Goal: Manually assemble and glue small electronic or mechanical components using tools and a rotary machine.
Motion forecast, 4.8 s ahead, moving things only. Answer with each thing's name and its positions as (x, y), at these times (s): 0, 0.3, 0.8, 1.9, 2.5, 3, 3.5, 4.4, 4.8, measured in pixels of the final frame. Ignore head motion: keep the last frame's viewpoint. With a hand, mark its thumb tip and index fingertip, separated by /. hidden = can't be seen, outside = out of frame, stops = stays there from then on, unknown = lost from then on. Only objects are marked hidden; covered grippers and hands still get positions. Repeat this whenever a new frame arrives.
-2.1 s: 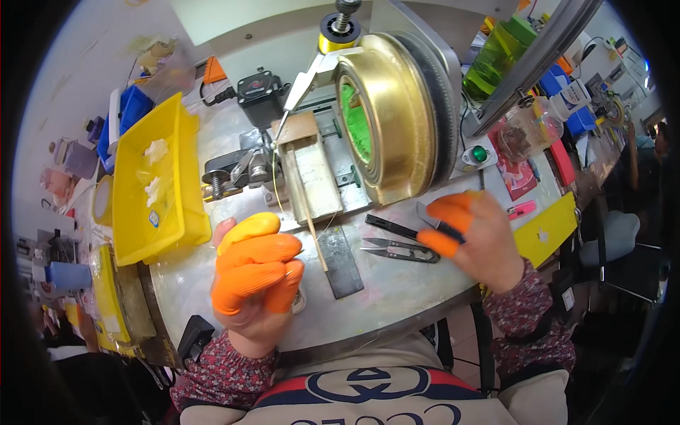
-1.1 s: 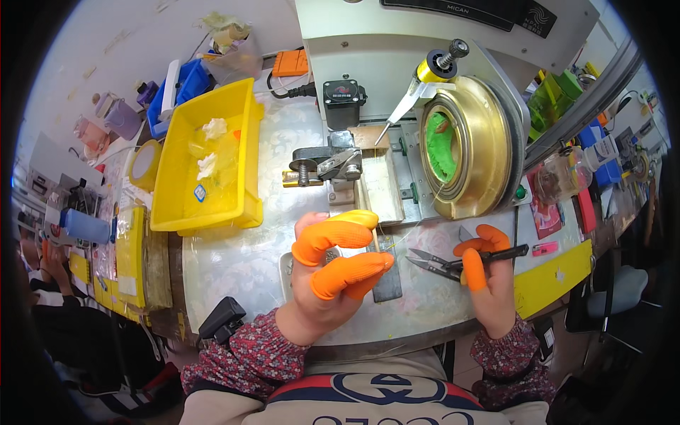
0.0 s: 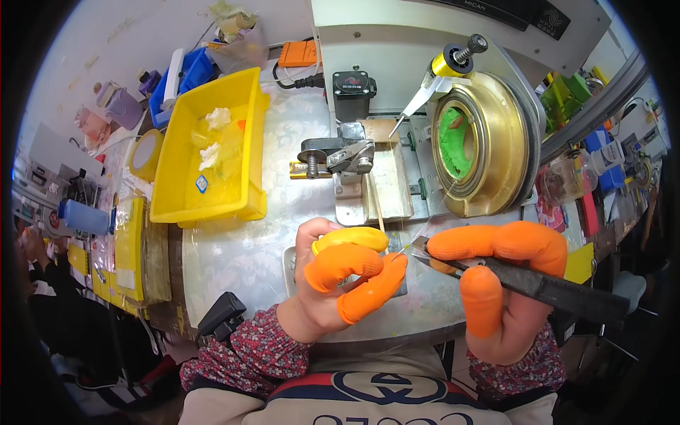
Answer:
black utility knife: (526, 282) (523, 278) hidden (533, 314) (475, 242) stops
small metal fish hook: (402, 252) (403, 251) (406, 250) (410, 256) hidden hidden (505, 269) (486, 281) (470, 266)
thin clear fishing line: (420, 234) (422, 231) (426, 229) (430, 240) hidden hidden hidden (493, 282) (485, 265)
left hand: (383, 272)/(406, 266) (385, 276)/(407, 269) (387, 277)/(409, 268) (403, 273)/(414, 265) (416, 165)/(426, 147) (429, 153)/(449, 133) (481, 284)/(501, 265) (465, 302)/(483, 283) (445, 267)/(464, 258)

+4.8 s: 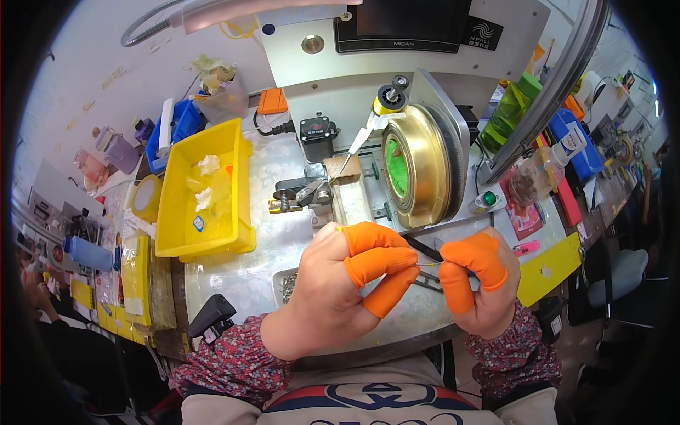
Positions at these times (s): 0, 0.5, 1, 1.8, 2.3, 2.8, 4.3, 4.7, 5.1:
small metal fish hook: (419, 267) (417, 268) (416, 267) (355, 176) (352, 167) (353, 166) hidden (337, 120) (337, 121)
thin clear fishing line: (433, 265) (438, 269) (424, 269) (376, 173) (371, 165) (372, 165) hidden (350, 125) (351, 126)
left hand: (399, 271)/(409, 260) (402, 277)/(406, 266) (397, 274)/(403, 262) (347, 194)/(338, 176) (341, 178)/(336, 164) (341, 177)/(337, 163) (325, 129)/(314, 126) (327, 142)/(321, 122) (329, 143)/(320, 123)
right hand: (435, 272)/(445, 249) (420, 280)/(430, 246) (423, 272)/(429, 251) (398, 188)/(391, 160) (394, 181)/(385, 153) (394, 184)/(385, 155) (389, 163)/(386, 144) (389, 163)/(386, 143) (394, 168)/(389, 149)

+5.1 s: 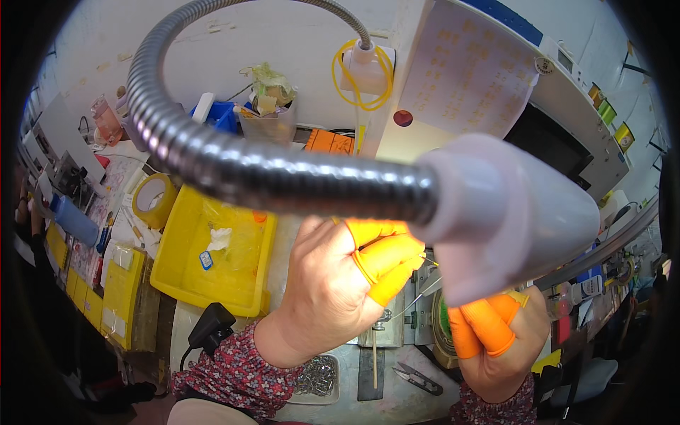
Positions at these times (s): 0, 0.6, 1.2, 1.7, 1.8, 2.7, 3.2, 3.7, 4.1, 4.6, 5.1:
black utility knife: hidden (443, 366) (443, 366) (443, 366) (443, 366) (443, 366) (445, 364) (476, 392) outside (400, 420) (396, 422)
small metal fish hook: (427, 258) hidden hidden hidden hidden (375, 398) (373, 397) (373, 396) (371, 395) stops
thin clear fishing line: (437, 266) outside outside (381, 414) (386, 407) (382, 396) hidden hidden hidden hidden hidden
left hand: (407, 276)/(411, 257) outside outside (369, 417)/(377, 414) (369, 417)/(376, 413) (363, 406)/(370, 402) (361, 404)/(369, 400) stops
right hand: (458, 318)/(465, 306) (534, 358)/(549, 347) outside (445, 370)/(454, 353) (449, 371)/(458, 353) (469, 375)/(476, 362) (452, 375)/(458, 362) (468, 388)/(476, 375) outside outside outside

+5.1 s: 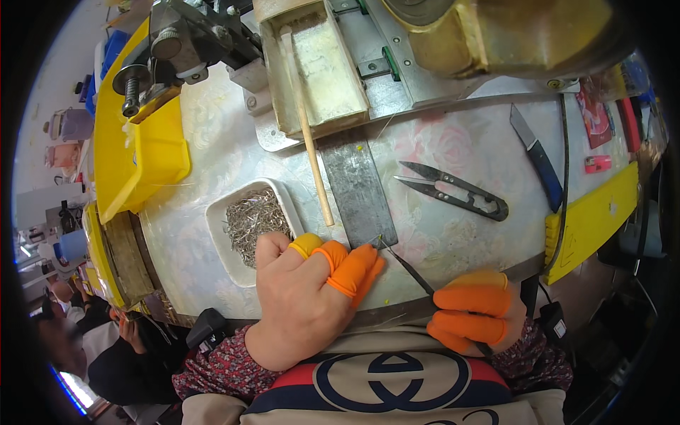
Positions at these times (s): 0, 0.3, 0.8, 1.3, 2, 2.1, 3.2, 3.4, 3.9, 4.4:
black utility knife: (432, 293) (428, 296) (427, 291) (428, 289) (431, 291) (433, 291) (438, 350) (446, 349) (449, 353) (542, 270)
small metal fish hook: (376, 241) (375, 242) (374, 241) (373, 240) (372, 240) (374, 240) (387, 300) (401, 309) (407, 313) (392, 310)
right hand: (440, 333)/(434, 316) (443, 338)/(428, 324) (441, 326)/(426, 316) (441, 326)/(426, 316) (442, 326)/(429, 315) (442, 326)/(431, 315) (460, 365)/(450, 354) (460, 370)/(451, 363) (458, 371)/(447, 369) (522, 249)/(529, 231)

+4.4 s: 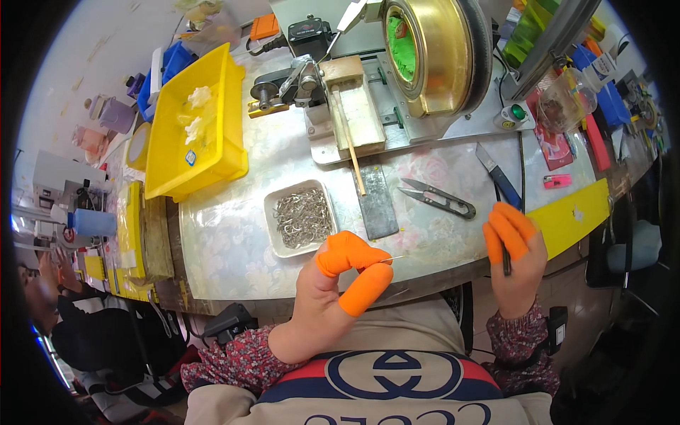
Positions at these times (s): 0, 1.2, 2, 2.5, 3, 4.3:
black utility knife: (505, 246) (474, 173) stops
small metal fish hook: (396, 258) (378, 267) (368, 252) (369, 258) (360, 256) (272, 47)
left hand: (384, 276)/(384, 265) (365, 275)/(363, 264) (358, 264)/(353, 252) (353, 266)/(349, 254) (350, 271)/(345, 256) (258, 58)/(244, 40)
right hand: (490, 239)/(491, 221) (480, 282)/(474, 276) (378, 263)/(376, 240) (381, 267)/(379, 247) (392, 298)/(397, 283) (331, 82)/(326, 68)

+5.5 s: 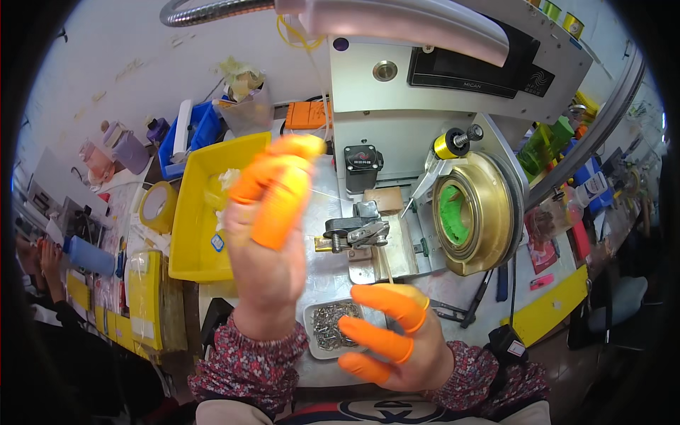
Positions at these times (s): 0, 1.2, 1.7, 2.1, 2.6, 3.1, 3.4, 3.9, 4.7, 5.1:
left hand: (290, 203)/(296, 186) (365, 227)/(376, 207) (368, 232)/(379, 212) (370, 235)/(379, 216) (367, 233)/(378, 221) (371, 236)/(380, 221) (371, 237)/(380, 222) (370, 238)/(379, 222) (352, 233)/(350, 192) (336, 276)/(312, 260)
right hand: (352, 350)/(351, 323) (398, 237)/(398, 235) (394, 235)/(392, 233) (390, 235)/(392, 234) (390, 235)/(391, 233) (396, 232)/(393, 226) (395, 232)/(392, 226) (392, 233)/(390, 225) (351, 261)/(392, 199) (432, 363)/(436, 352)

